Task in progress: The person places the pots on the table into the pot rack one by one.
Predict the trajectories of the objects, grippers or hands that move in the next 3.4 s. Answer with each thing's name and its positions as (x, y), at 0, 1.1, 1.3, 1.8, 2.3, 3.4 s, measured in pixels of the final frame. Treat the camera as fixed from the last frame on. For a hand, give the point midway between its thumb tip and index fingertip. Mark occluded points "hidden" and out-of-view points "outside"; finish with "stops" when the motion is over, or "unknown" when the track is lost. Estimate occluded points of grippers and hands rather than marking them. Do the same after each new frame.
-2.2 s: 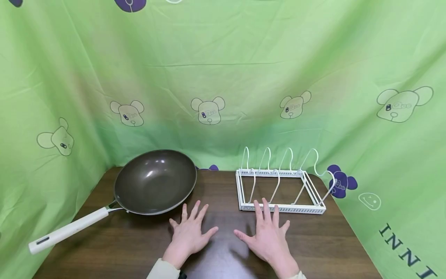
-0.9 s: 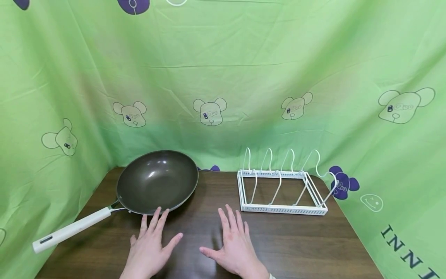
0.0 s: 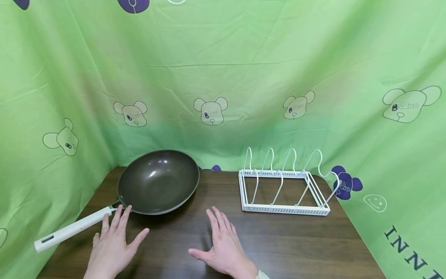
left hand: (151, 216) (132, 210) (130, 209) (121, 207) (117, 207) (118, 223)

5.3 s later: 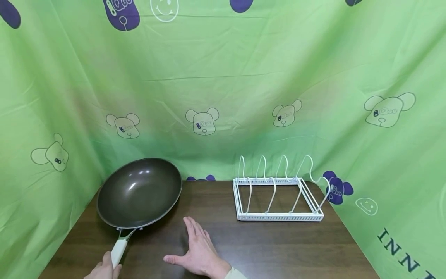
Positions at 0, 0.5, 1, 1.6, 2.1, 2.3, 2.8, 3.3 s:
right hand: (187, 235) (182, 234) (183, 231) (183, 227) (179, 226) (176, 225) (171, 227) (165, 227)

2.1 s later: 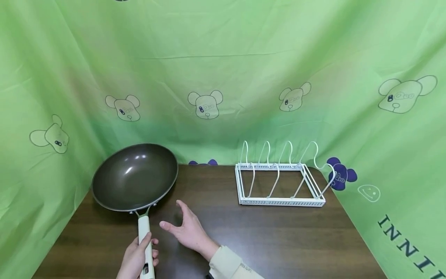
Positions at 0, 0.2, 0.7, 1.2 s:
right hand: (182, 210) (179, 209) (174, 211) (168, 212)

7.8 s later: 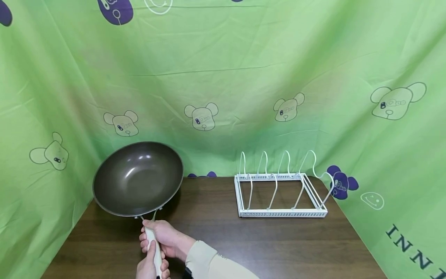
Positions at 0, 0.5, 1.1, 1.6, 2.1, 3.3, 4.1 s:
dark wok with white handle: hidden (136, 178) (140, 175) (141, 172) (143, 168) (147, 164) (147, 161)
right hand: (154, 226) (153, 225) (154, 225) (156, 223) (158, 221) (161, 220) (161, 219)

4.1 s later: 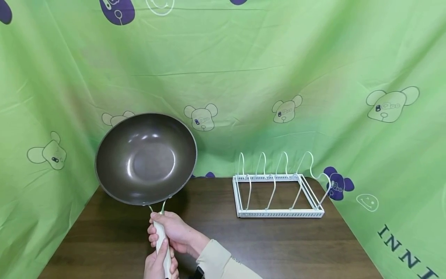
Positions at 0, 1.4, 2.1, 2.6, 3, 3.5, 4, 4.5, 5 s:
dark wok with white handle: (146, 161) (152, 156) (156, 153) (158, 154) (160, 152) (164, 151) (170, 150) (174, 148) (178, 146)
left hand: (181, 247) (185, 242) (189, 241) (189, 241) (191, 241) (195, 240) (198, 239) (200, 237) (203, 235)
right hand: (161, 219) (166, 214) (169, 212) (171, 213) (174, 211) (177, 210) (181, 209) (184, 208) (188, 206)

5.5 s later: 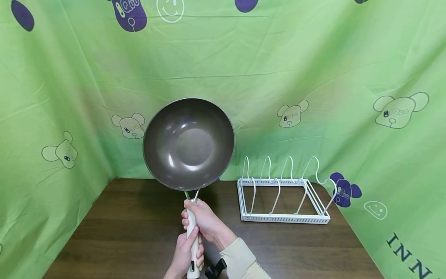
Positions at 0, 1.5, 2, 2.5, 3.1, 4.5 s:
dark wok with white handle: (189, 146) (199, 142) (206, 140) (210, 138) (215, 137) (225, 134)
left hand: (210, 235) (215, 229) (219, 228) (222, 226) (225, 225) (231, 221)
right hand: (196, 205) (203, 200) (208, 199) (212, 197) (215, 195) (222, 192)

